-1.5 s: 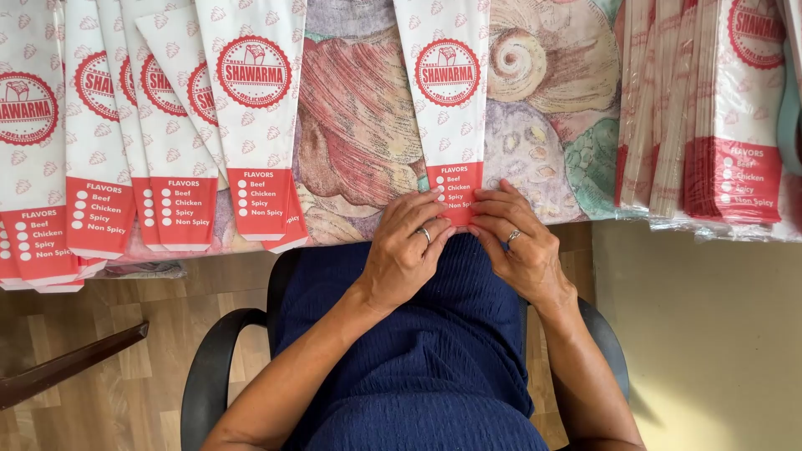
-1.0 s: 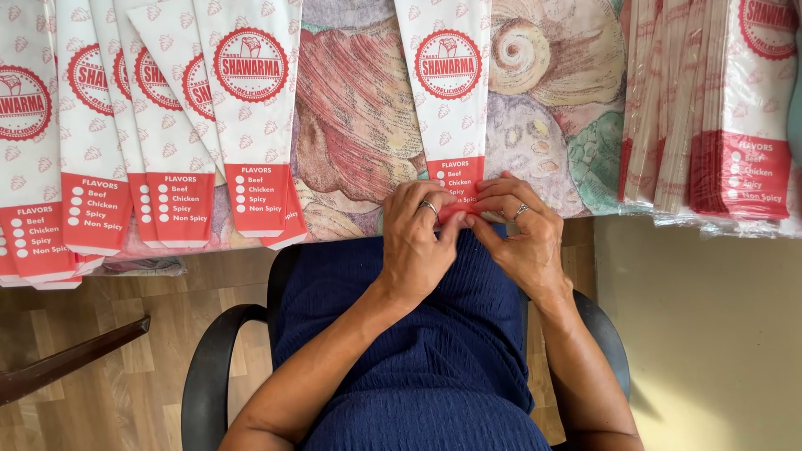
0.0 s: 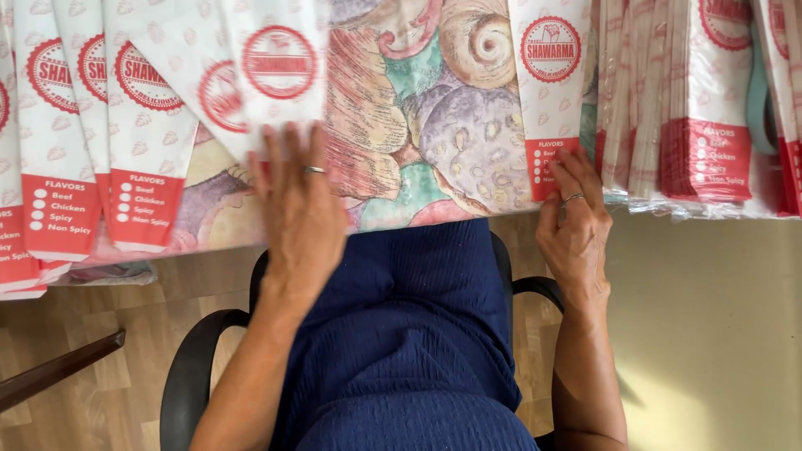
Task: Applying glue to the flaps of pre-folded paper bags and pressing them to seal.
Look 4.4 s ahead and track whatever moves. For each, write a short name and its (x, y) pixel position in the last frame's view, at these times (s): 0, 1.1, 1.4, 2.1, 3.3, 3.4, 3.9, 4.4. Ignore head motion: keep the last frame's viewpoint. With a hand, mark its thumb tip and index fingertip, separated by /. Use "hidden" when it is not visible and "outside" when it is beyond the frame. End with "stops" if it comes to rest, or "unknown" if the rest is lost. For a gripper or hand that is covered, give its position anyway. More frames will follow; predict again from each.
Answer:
white and red shawarma paper bag: (281, 80) (415, 82) (416, 81) (416, 83) (494, 74) stops
white and red shawarma paper bag: (226, 105) (296, 121) (296, 121) (296, 121) (296, 121) (296, 121) (378, 92) (381, 84)
left hand: (333, 172)/(318, 128) (431, 225)/(423, 213) (435, 220)/(426, 217) (424, 213)/(423, 201) (490, 202)/(531, 173) (447, 203)/(472, 179) (403, 192)/(408, 166) (404, 229)/(402, 216)
right hand: (559, 191)/(551, 167) (439, 221)/(442, 211) (443, 215)/(444, 211) (448, 208)/(453, 205) (556, 197)/(560, 174) (554, 199)/(559, 179) (406, 233)/(407, 214) (409, 224)/(410, 213)

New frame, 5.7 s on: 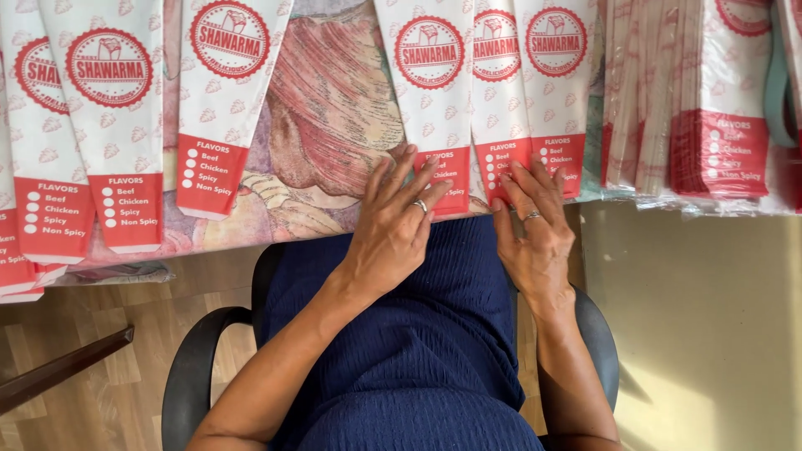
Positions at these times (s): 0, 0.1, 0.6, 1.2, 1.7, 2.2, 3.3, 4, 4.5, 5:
white and red shawarma paper bag: (227, 58) (227, 58) (227, 58) (320, 93) (305, 83) (315, 80) (379, 77) stops
white and red shawarma paper bag: (112, 88) (112, 88) (112, 88) (112, 88) (112, 88) (112, 88) (112, 88) (142, 99) (304, 83) (296, 86)
left hand: (430, 210)/(450, 182) (438, 208)/(461, 181) (384, 190)/(402, 155) (359, 203)/(370, 160) (359, 230)/(354, 220) (356, 216)/(351, 215) (389, 216)/(408, 183) (164, 210)/(147, 146) (340, 173)/(311, 139) (331, 240)/(320, 231)
right hand: (497, 198)/(503, 176) (496, 197)/(502, 175) (497, 202)/(507, 179) (427, 212)/(424, 193) (360, 234)/(366, 212) (367, 218)/(375, 217) (441, 204)/(447, 178) (440, 210)/(443, 188) (381, 210)/(378, 181) (330, 243)/(335, 230)

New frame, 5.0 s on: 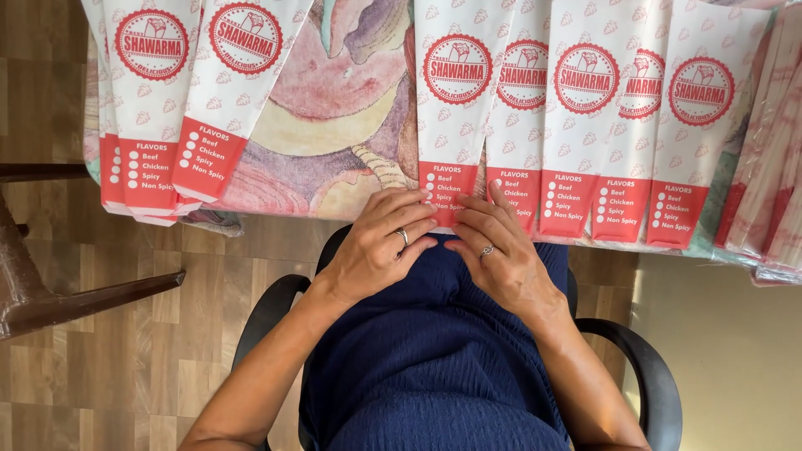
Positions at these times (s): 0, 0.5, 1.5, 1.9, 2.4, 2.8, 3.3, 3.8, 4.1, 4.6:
white and red shawarma paper bag: (239, 58) (239, 58) (273, 69) (390, 80) (396, 84) (390, 86) (386, 82) (389, 82) stops
white and red shawarma paper bag: (152, 64) (152, 64) (152, 64) (152, 64) (152, 64) (152, 64) (152, 64) (152, 64) (152, 64) (188, 70)
left hand: (442, 236)/(436, 226) (445, 220)/(440, 219) (340, 166)/(304, 123) (392, 171)/(411, 124) (421, 177)/(424, 126) (391, 164)/(387, 148) (376, 221)/(380, 219) (381, 210)/(378, 208) (372, 212)/(377, 205) (277, 161)/(214, 121)
right hand: (442, 239)/(451, 228) (456, 223)/(461, 220) (468, 223)/(450, 210) (468, 223)/(451, 203) (468, 225)/(451, 202) (474, 225)/(451, 208) (392, 230)/(401, 214) (397, 214)/(404, 215) (399, 216)/(400, 212) (403, 217)/(390, 210)

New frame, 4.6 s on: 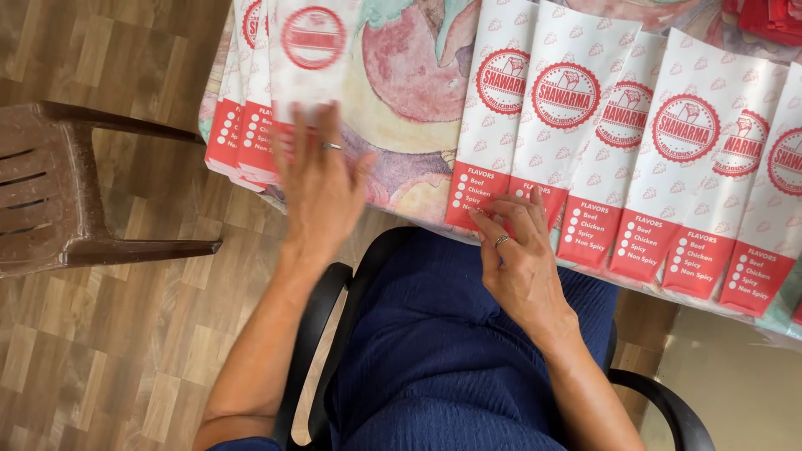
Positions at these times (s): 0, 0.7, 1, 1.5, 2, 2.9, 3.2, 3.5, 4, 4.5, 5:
white and red shawarma paper bag: (312, 56) (457, 89) stops
white and red shawarma paper bag: hidden (302, 44) (302, 44) (302, 44) (302, 44) (398, 66) stops
left hand: (378, 152)/(333, 105) (446, 178)/(456, 135) (407, 225)/(408, 210) (410, 212)/(411, 206) (410, 202)/(416, 193) (398, 174)/(396, 141) (356, 179)/(379, 157) (369, 181)/(383, 155) (358, 197)/(360, 192) (354, 182)/(361, 176) (300, 141)/(208, 73)
right hand: (483, 228)/(473, 218) (487, 229)/(476, 208) (431, 232)/(434, 220) (423, 216)/(427, 212) (430, 210)/(431, 207) (434, 213)/(423, 202) (437, 213)/(423, 199) (440, 213)/(420, 198) (373, 202)/(381, 196) (382, 193)/(382, 191) (392, 193)/(379, 191)

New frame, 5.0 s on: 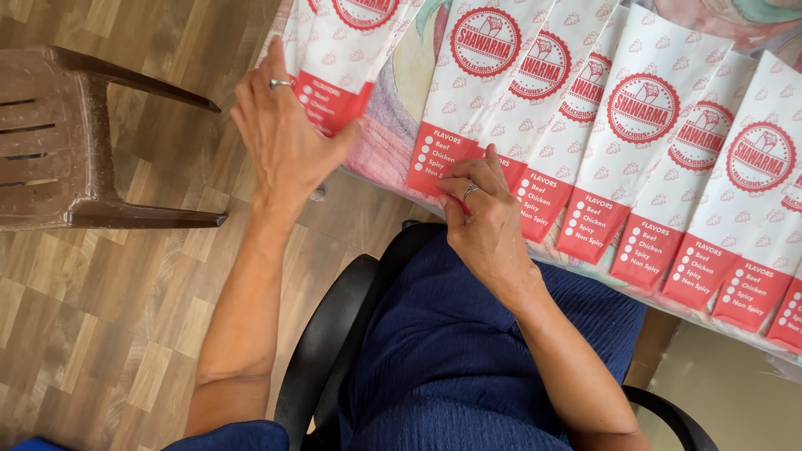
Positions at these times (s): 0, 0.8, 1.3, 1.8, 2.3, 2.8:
white and red shawarma paper bag: hidden (387, 48) (422, 45) (418, 43) (412, 46) (420, 43)
left hand: (356, 125)/(273, 40) (332, 99)/(328, 107) (433, 164)/(394, 132) (358, 179)/(357, 171) (357, 165)/(357, 165) (371, 165)/(365, 151)
right hand: (451, 191)/(439, 188) (449, 196)/(433, 185) (448, 194)/(436, 186) (391, 192)/(395, 186) (375, 178)/(384, 176) (384, 172)/(388, 167)

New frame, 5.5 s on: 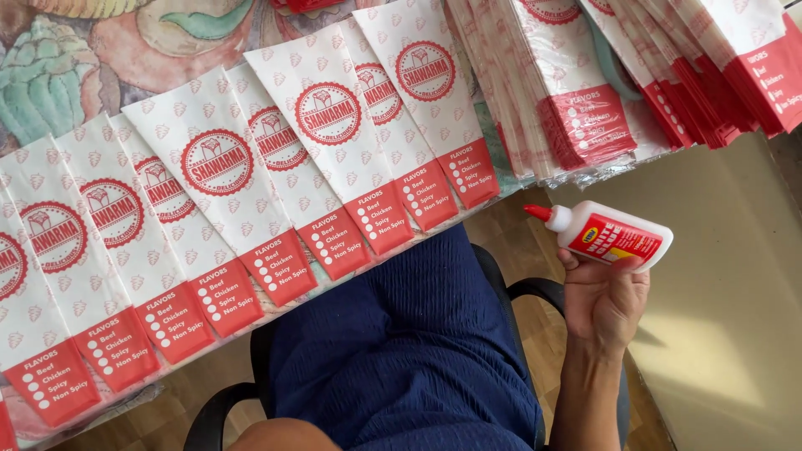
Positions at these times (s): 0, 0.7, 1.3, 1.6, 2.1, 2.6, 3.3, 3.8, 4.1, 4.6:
white glue bottle with red nozzle: (608, 236) (570, 218) (541, 221) (563, 214) (541, 219) (574, 218) (537, 222) (560, 223) (527, 227) (521, 227)
left hand: outside (474, 203)/(473, 153) (461, 214)/(473, 155) (462, 213)/(473, 159) (464, 209)/(474, 159) (471, 197)/(470, 161) (444, 197)/(473, 151) (423, 193)/(431, 159) (429, 231)/(429, 170) (427, 241)/(428, 175)
right hand: (635, 260)/(621, 228) (568, 223)/(608, 213) (528, 226)/(573, 211) (550, 218)/(597, 207) (531, 228)/(556, 224) (566, 223)/(603, 225) (528, 228)/(555, 227) (555, 231)/(596, 230) (519, 231)/(561, 217) (512, 234)/(552, 218)

